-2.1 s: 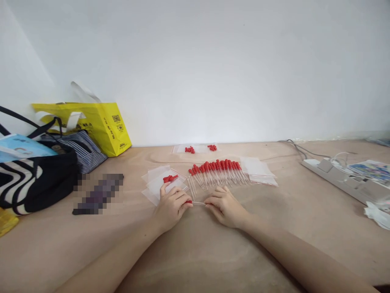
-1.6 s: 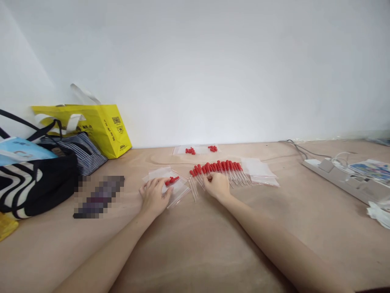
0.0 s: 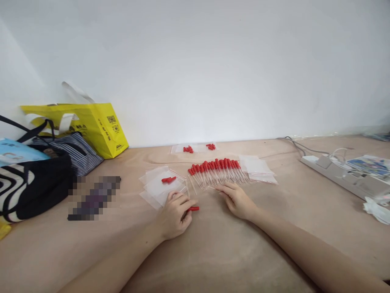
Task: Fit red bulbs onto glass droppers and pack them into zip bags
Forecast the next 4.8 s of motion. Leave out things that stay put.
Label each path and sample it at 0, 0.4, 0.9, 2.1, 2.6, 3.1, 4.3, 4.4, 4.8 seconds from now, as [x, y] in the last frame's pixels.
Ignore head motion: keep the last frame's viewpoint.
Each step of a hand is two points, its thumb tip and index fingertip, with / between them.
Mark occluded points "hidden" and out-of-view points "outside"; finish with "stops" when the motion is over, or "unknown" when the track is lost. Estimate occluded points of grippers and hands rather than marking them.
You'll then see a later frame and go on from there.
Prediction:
red rubber bulb: [194, 209] [194, 202] [195, 202] [196, 203] [198, 177] [195, 169] hidden hidden hidden
glass dropper tube: [213, 188] [210, 197] [204, 203] [203, 203] [204, 184] hidden hidden hidden hidden
red rubber bulb: hidden hidden hidden hidden hidden [170, 180] [173, 181] [172, 179] [193, 192]
glass dropper tube: hidden hidden hidden hidden [190, 186] [190, 186] [199, 176] [202, 177] [205, 192]
left hand: [190, 211]/[198, 208] [195, 204]/[196, 205] [195, 202]/[198, 203] [200, 203]/[200, 206] [179, 187]/[180, 183] [169, 184]/[169, 180] [173, 181]/[175, 182] [172, 181]/[175, 181] [189, 193]/[197, 190]
right hand: [222, 193]/[214, 192] [216, 201]/[213, 204] [212, 205]/[207, 207] [209, 202]/[206, 205] [210, 190]/[206, 189] [196, 176]/[196, 175] [201, 183]/[203, 182] [210, 184]/[208, 184] [217, 196]/[208, 195]

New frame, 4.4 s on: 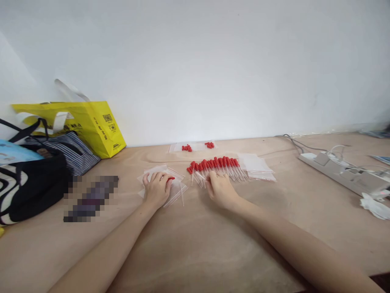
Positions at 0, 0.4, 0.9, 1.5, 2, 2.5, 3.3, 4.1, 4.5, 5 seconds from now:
red rubber bulb: [171, 178] [193, 191] [193, 193] [195, 202] [196, 202] [195, 176] [188, 171] hidden hidden hidden
glass dropper tube: [201, 176] [204, 190] [202, 193] [203, 201] [202, 201] [203, 182] hidden hidden hidden hidden
red rubber bulb: hidden [166, 180] [166, 180] [166, 180] [166, 180] [166, 179] [166, 178] [183, 193] [190, 193] [190, 195]
glass dropper tube: hidden hidden hidden hidden hidden [188, 192] [184, 186] [195, 193] [206, 192] [200, 194]
left hand: [171, 180]/[174, 180] [188, 192]/[196, 189] [193, 194]/[196, 194] [198, 202]/[198, 205] [199, 202]/[198, 205] [179, 184]/[183, 178] [165, 181]/[168, 178] [184, 193]/[187, 193] [190, 193]/[193, 193] [191, 195]/[195, 195]
right hand: [209, 183]/[207, 182] [217, 194]/[208, 193] [209, 196]/[203, 197] [211, 200]/[205, 203] [208, 201]/[203, 204] [208, 184]/[206, 187] [186, 185]/[192, 185] [204, 192]/[205, 191] [216, 194]/[208, 192] [209, 197]/[202, 197]

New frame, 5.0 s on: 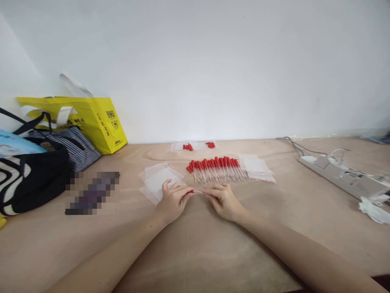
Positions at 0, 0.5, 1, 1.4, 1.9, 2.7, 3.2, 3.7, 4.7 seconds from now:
red rubber bulb: [190, 192] [194, 200] [193, 201] [192, 200] [192, 200] [204, 188] [208, 177] [216, 163] hidden
glass dropper tube: [200, 192] [202, 199] [200, 201] [202, 198] [202, 199] [214, 189] [217, 181] hidden hidden
clear zip bag: [164, 187] [164, 187] [164, 187] [164, 187] [164, 187] [169, 184] [178, 186] [191, 201] [197, 218]
left hand: [191, 193]/[194, 193] [195, 200]/[196, 203] [197, 203]/[196, 206] [200, 203]/[198, 200] [198, 201]/[199, 201] [170, 187]/[172, 186] [176, 184]/[177, 185] [191, 209]/[196, 199] [198, 243]/[208, 215]
right hand: [209, 196]/[201, 195] [212, 197]/[207, 202] [206, 200]/[203, 204] [208, 199]/[204, 202] [206, 199]/[203, 202] [216, 189]/[215, 192] [220, 182]/[218, 184] [217, 167]/[216, 166] [209, 198]/[213, 195]

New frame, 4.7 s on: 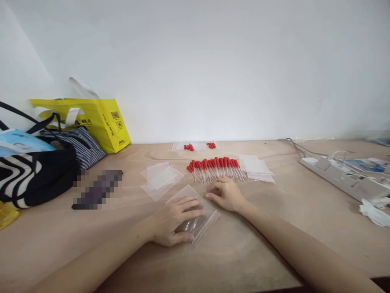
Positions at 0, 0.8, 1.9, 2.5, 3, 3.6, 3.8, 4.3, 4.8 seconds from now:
clear zip bag: [194, 214] [194, 209] [195, 200] stops
glass dropper with red bulb: hidden hidden hidden hidden hidden [215, 167] [215, 167] [223, 181] [212, 191]
left hand: [195, 240]/[205, 213] [208, 218]/[200, 192] unknown
right hand: [208, 197]/[212, 194] [207, 208]/[212, 200] [213, 204]/[210, 201] [215, 218]/[203, 206] [214, 235]/[199, 215] [217, 165]/[218, 162] [216, 166]/[217, 161] [227, 169]/[228, 162] [216, 187]/[218, 184]

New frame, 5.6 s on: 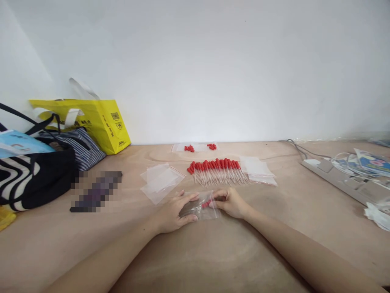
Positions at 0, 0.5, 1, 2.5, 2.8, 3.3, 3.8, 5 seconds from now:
glass dropper with red bulb: hidden [213, 168] [213, 165] [218, 195] [210, 202] [201, 200] stops
glass dropper with red bulb: hidden hidden hidden hidden hidden hidden [199, 170] [225, 188]
right hand: [210, 205]/[209, 206] [213, 166]/[213, 167] [209, 159]/[209, 160] [226, 188]/[228, 189] [216, 206]/[215, 203] [212, 203]/[212, 205] [198, 165]/[200, 164] [233, 176]/[234, 180]

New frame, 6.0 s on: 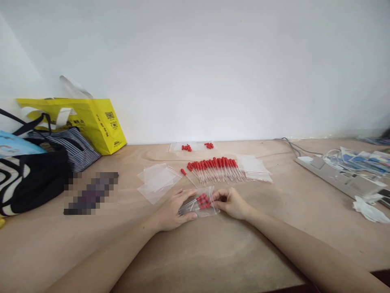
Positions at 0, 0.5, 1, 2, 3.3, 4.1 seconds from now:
glass dropper with red bulb: [187, 177] [187, 177] [184, 174] [222, 188] [199, 197] [195, 196]
right hand: [211, 204]/[211, 205] [211, 182]/[211, 185] [187, 181]/[187, 171] [224, 183]/[225, 181] [206, 204]/[209, 206] [215, 155]/[216, 157]

